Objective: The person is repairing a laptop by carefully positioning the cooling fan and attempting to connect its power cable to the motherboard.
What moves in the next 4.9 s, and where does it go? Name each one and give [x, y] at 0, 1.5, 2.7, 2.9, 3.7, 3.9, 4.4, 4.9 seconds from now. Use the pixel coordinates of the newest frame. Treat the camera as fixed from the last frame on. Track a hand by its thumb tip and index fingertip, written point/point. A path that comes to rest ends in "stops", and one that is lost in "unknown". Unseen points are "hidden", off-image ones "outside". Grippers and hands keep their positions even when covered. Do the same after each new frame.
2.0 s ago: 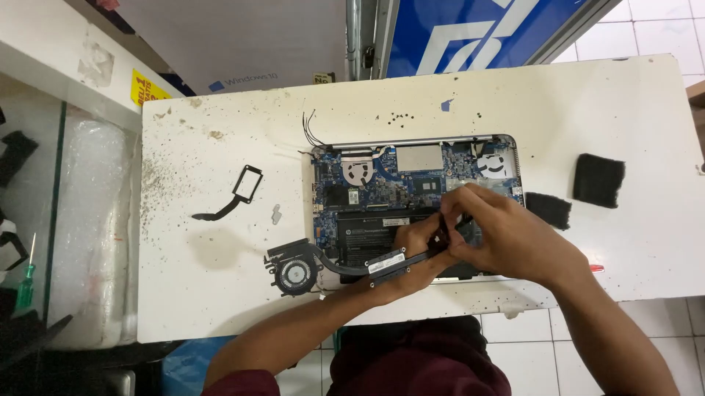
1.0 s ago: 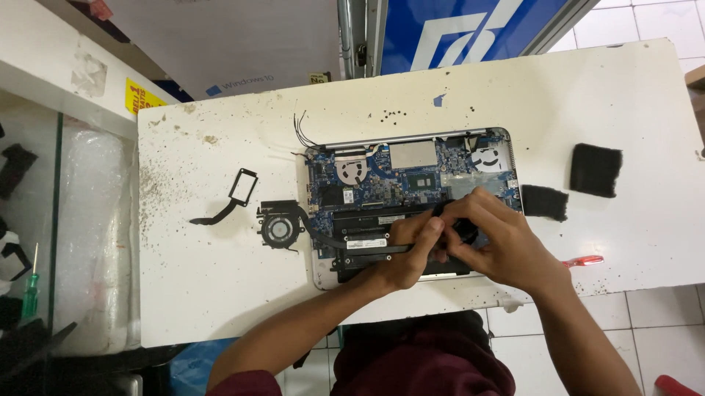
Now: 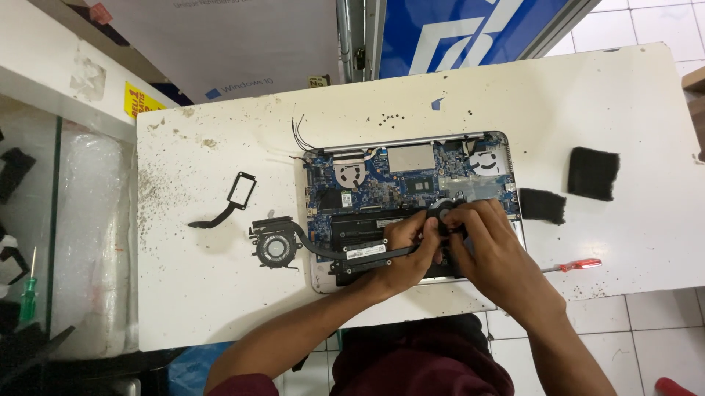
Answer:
black heatsink assembly with cooling fans: [367, 255] [361, 262] [377, 273] [379, 271] stops
left hand: [433, 220]/[446, 239] [443, 229]/[442, 222] [442, 234]/[441, 232] stops
right hand: [453, 231]/[445, 224] [458, 223]/[448, 224] [439, 228]/[433, 223] [439, 225]/[434, 223] [440, 229]/[436, 223] stops

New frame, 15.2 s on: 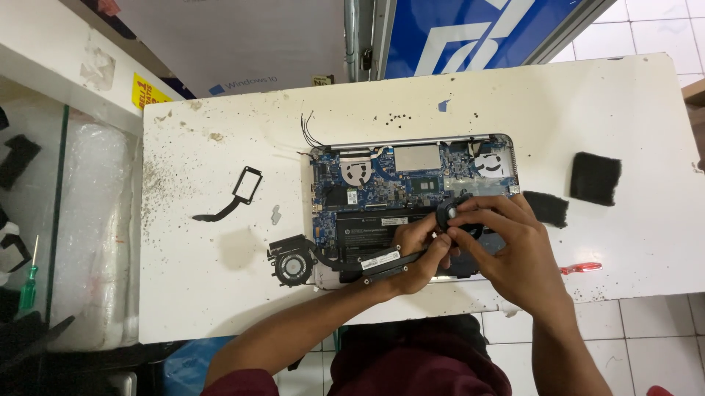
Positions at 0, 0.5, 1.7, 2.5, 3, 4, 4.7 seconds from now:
black heatsink assembly with cooling fans: [381, 264] [378, 263] [370, 254] [368, 254] [368, 254] [367, 252] [362, 249]
left hand: [450, 235]/[459, 240] [448, 235]/[455, 243] [443, 229]/[451, 239] [443, 229]/[449, 238] [443, 226]/[449, 237] [441, 233]/[447, 239] [433, 224]/[442, 238]
right hand: [452, 232]/[451, 222] [456, 234]/[452, 228] [451, 245]/[446, 240] [449, 245]/[446, 237] [449, 247]/[446, 234] [451, 246]/[448, 231] [443, 242]/[444, 242]

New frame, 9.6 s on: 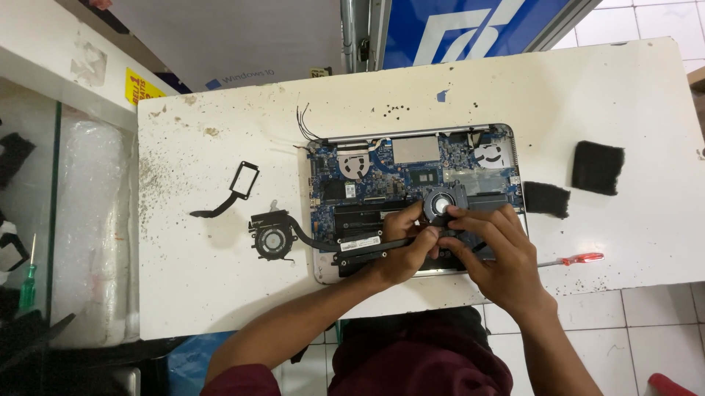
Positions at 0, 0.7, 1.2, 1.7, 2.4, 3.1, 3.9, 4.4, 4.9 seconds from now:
black heatsink assembly with cooling fans: [361, 247] [358, 248] [356, 249] [362, 251] [365, 255] [366, 258] [381, 267] [380, 264] [374, 250]
left hand: [438, 227]/[444, 231] [431, 229]/[439, 236] [431, 230]/[440, 238] [440, 235]/[448, 238] [444, 232]/[451, 230] [444, 232]/[449, 233] [460, 240]/[447, 236] [449, 233]/[441, 239] [450, 226]/[451, 226]
right hand: [444, 237]/[448, 226] [444, 238]/[434, 226] [457, 240]/[433, 231] [457, 242]/[443, 237] [471, 234]/[444, 225] [458, 240]/[441, 225] [453, 225]/[465, 237] [437, 225]/[450, 222] [446, 224]/[462, 216]

